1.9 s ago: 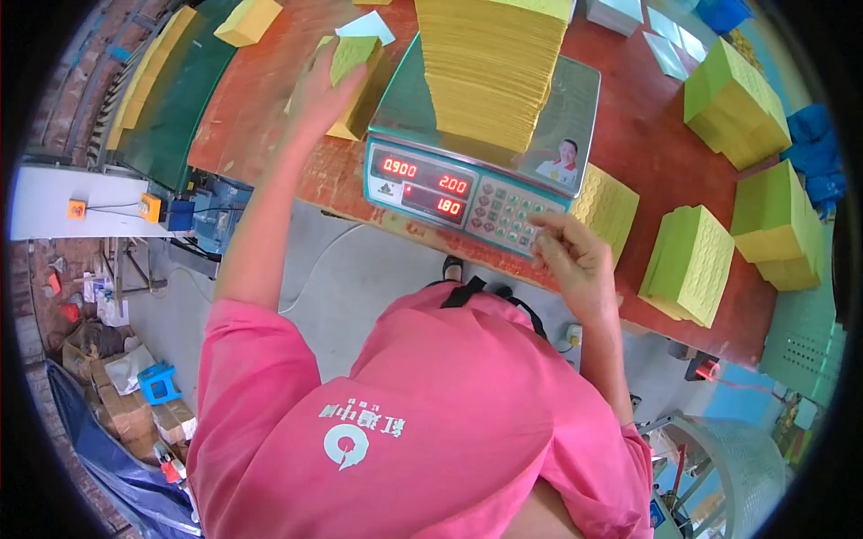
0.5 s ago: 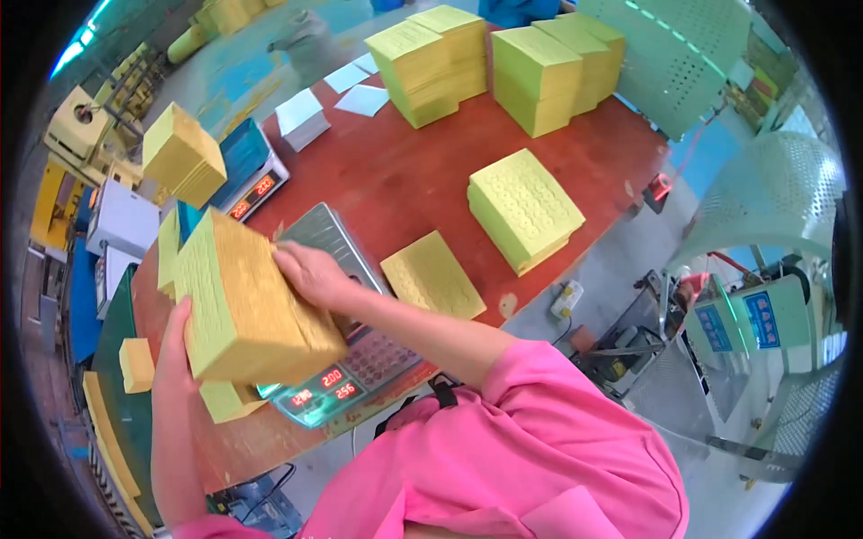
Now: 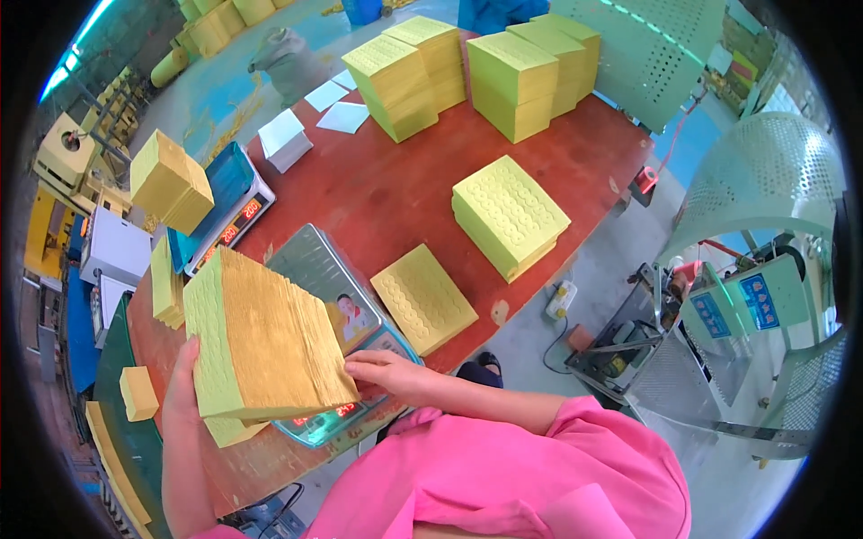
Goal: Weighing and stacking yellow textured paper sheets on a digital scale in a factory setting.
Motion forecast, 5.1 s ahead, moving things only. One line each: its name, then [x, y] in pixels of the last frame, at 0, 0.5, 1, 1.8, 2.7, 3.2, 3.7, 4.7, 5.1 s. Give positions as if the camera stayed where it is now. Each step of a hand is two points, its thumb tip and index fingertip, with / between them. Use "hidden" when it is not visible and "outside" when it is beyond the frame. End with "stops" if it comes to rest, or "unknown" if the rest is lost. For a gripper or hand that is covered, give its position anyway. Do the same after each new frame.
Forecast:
tall stack of yellow paper: [263, 340] [334, 116] [444, 111] [454, 110] stops
thin bundle of yellow paper: [229, 430] [229, 430] [229, 430] [229, 430] [213, 396] [204, 437] [220, 416] [257, 434] [323, 352]
left hand: [191, 338]/[217, 326] [233, 146]/[264, 138] [430, 94]/[432, 111] [356, 198]/[329, 182] [240, 395]/[213, 386] [199, 442]/[191, 425] [203, 436]/[207, 427] [252, 463]/[249, 436] [303, 391]/[309, 360]
right hand: [350, 366]/[343, 371] [443, 131]/[430, 130] [493, 141]/[484, 146] [543, 152]/[524, 143] [316, 447]/[307, 449] [254, 461]/[245, 438] [265, 442]/[256, 427] [280, 468]/[270, 442] [396, 278]/[399, 267]

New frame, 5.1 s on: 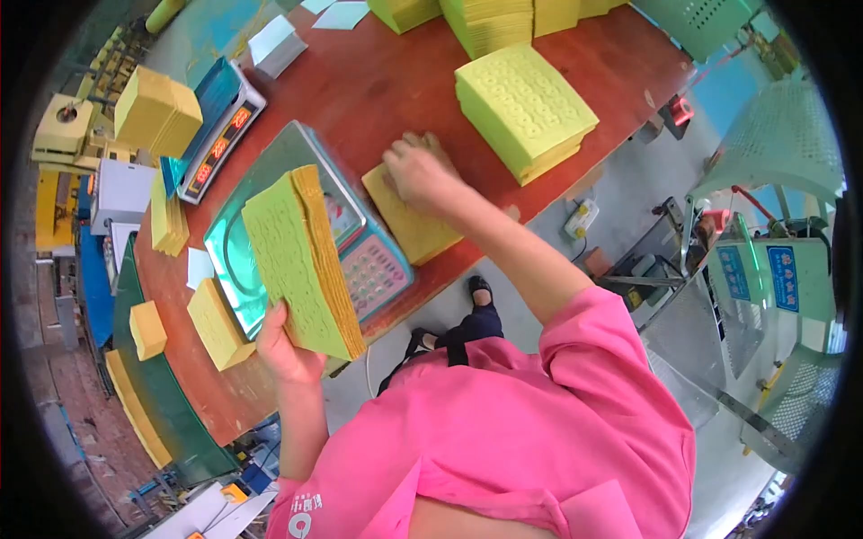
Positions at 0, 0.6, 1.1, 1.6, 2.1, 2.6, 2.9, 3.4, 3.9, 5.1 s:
thin bundle of yellow paper: [303, 263] [423, 288] [366, 306] [471, 268] [535, 321] [407, 303] [361, 316] [229, 359] [242, 371] [221, 328]
bundle of yellow paper: [413, 209] [462, 225] [473, 251] [491, 249] [520, 280] [487, 245] [469, 254] [548, 53] [538, 83] [533, 73]
left hand: [280, 309]/[290, 273] [400, 317]/[401, 279] [349, 331]/[357, 293] [443, 301]/[444, 271] [475, 337]/[497, 311] [380, 334]/[379, 298] [337, 356]/[329, 316] [234, 393]/[232, 379] [249, 405]/[248, 390] [212, 361]/[211, 351]
right hand: [390, 177]/[394, 165] [508, 251]/[509, 245] [516, 285]/[529, 273] [510, 289]/[509, 270] [541, 309]/[517, 288] [513, 285]/[513, 262] [502, 285]/[509, 254] [611, 73]/[586, 63] [586, 81]/[568, 78] [604, 82]/[595, 80]

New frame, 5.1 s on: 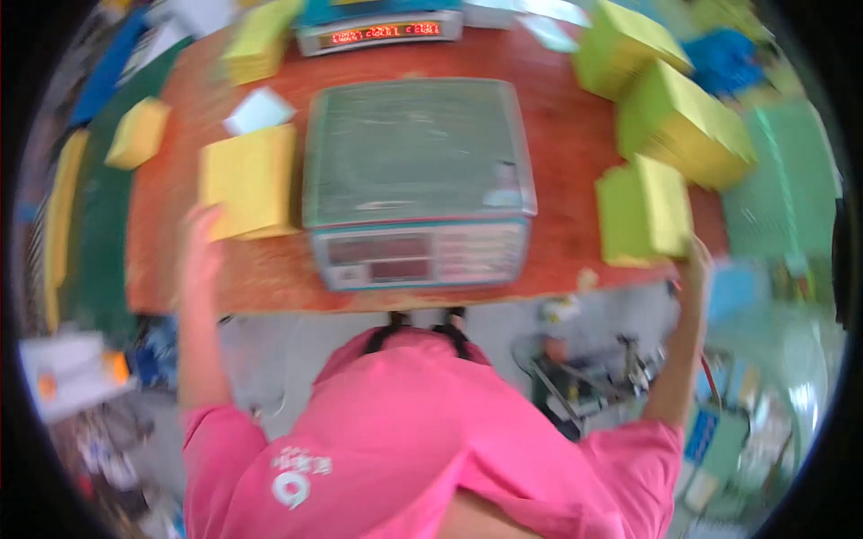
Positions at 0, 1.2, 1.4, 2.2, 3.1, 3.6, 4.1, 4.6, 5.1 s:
thin bundle of yellow paper: [245, 182] [259, 173] [259, 173] [259, 173] [253, 171] [238, 181] [553, 242] [581, 245] [581, 245]
bundle of yellow paper: [663, 205] [691, 222] [663, 211] [679, 202] [693, 208] [693, 208] [693, 208] hidden hidden
medium stack of yellow paper: [631, 216] [634, 213] [615, 207] [661, 209] [671, 209] stops
left hand: [216, 208]/[220, 196] [624, 189]/[613, 187] [620, 175]/[610, 179] [671, 209]/[660, 207] [228, 212]/[226, 214] [206, 217]/[203, 218] [496, 294]/[484, 276] [225, 245]/[233, 242] [135, 234]/[140, 230]
right hand: [694, 244]/[687, 236] [653, 268]/[653, 247] [662, 242]/[659, 224] [665, 231]/[656, 222] [543, 293]/[535, 287] [458, 293]/[446, 284] [566, 276]/[566, 251] [617, 252]/[632, 222] [270, 240]/[261, 202]

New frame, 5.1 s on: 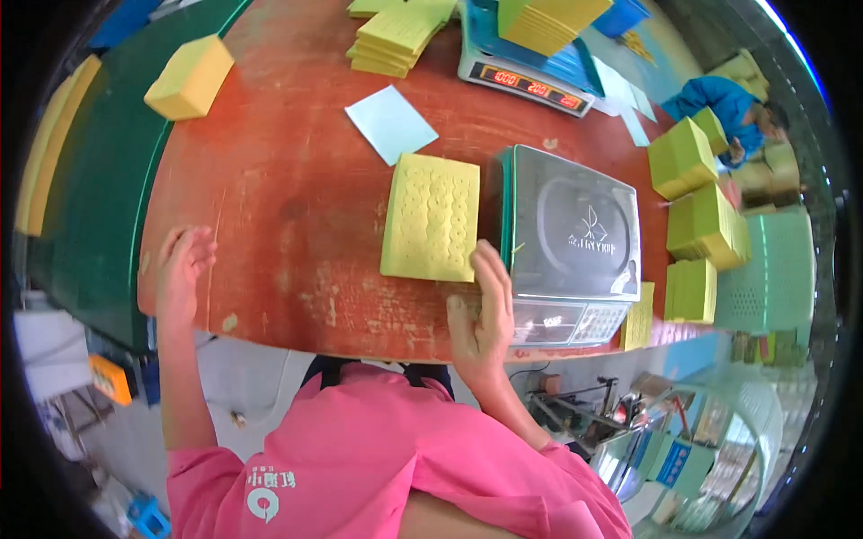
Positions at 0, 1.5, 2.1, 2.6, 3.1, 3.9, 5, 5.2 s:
short stack of yellow paper: [189, 78] [310, 317] [303, 306] [283, 277] [305, 147] [351, 119] stops
left hand: [187, 228]/[192, 224] [302, 322]/[327, 263] [244, 350]/[227, 326] [272, 319]/[272, 299] [277, 158]/[282, 150] [283, 62]/[269, 70] outside outside
right hand: [460, 306]/[474, 267] [347, 310]/[354, 273] [327, 310]/[335, 271] [315, 288]/[326, 248] [306, 215]/[318, 163] [547, 295]/[538, 269] [552, 29]/[553, 38] [551, 32]/[551, 35]

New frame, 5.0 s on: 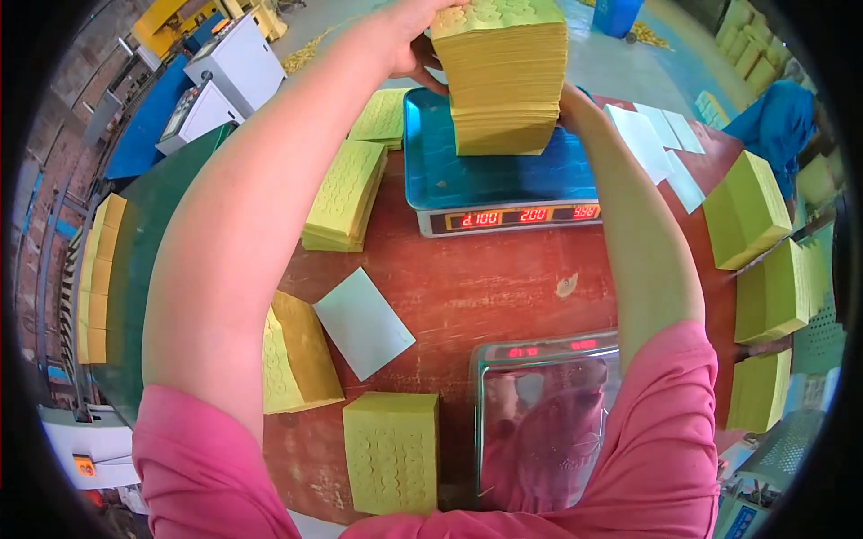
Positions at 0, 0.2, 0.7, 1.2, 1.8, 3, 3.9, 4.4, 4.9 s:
tall stack of yellow paper: [502, 74] [493, 79] [454, 59] [413, 222] [631, 449] [629, 471] stops
thin bundle of yellow paper: hidden hidden hidden hidden hidden hidden [708, 481] hidden outside
left hand: outside/[480, 22] outside/[460, 25] [386, 6]/[407, 22] [117, 219]/[231, 160] [649, 528]/[634, 459] unknown
right hand: [521, 80]/[527, 94] [521, 86]/[522, 91] [516, 76]/[502, 75] [631, 202]/[613, 146] [642, 398]/[640, 360] [609, 531]/[600, 524] [591, 529]/[582, 520] outside outside

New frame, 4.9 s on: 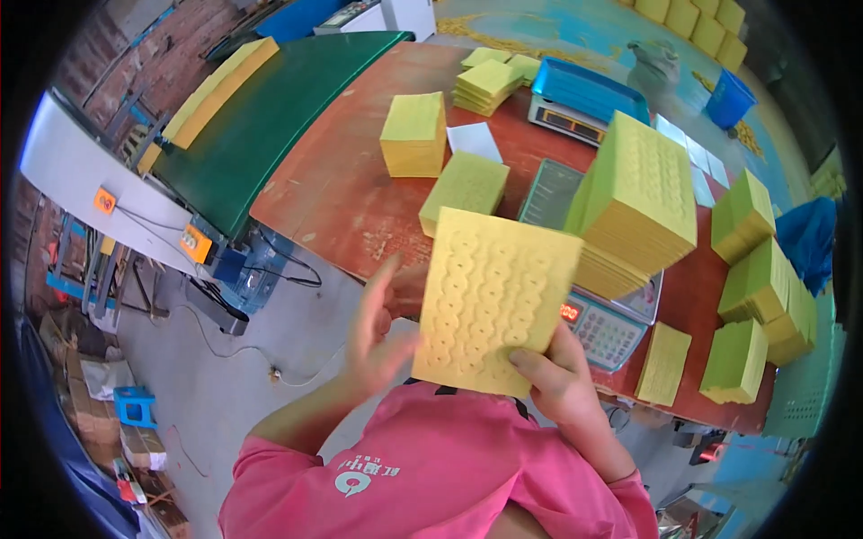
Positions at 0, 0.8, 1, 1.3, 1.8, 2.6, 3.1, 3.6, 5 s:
thin bundle of yellow paper: [495, 300] [418, 115] [423, 115] [411, 105] [437, 113] [437, 113] [437, 113] [437, 113] hidden
few yellow paper sheets: hidden hidden hidden hidden hidden hidden [664, 172] [629, 227] [426, 114]
left hand: [427, 317]/[430, 297] [398, 122]/[397, 129] [400, 124]/[397, 131] [385, 120]/[382, 115] [415, 131]/[420, 122] [613, 217]/[629, 193] [631, 204]/[645, 179] [570, 272]/[597, 264] [405, 116]/[400, 122]
right hand: [515, 352]/[512, 299] [437, 123]/[450, 119] [438, 128]/[448, 125] [410, 123]/[425, 108] [447, 311]/[451, 300] [518, 393]/[516, 382] [528, 375]/[526, 364] [616, 359]/[600, 309] [442, 122]/[460, 118]

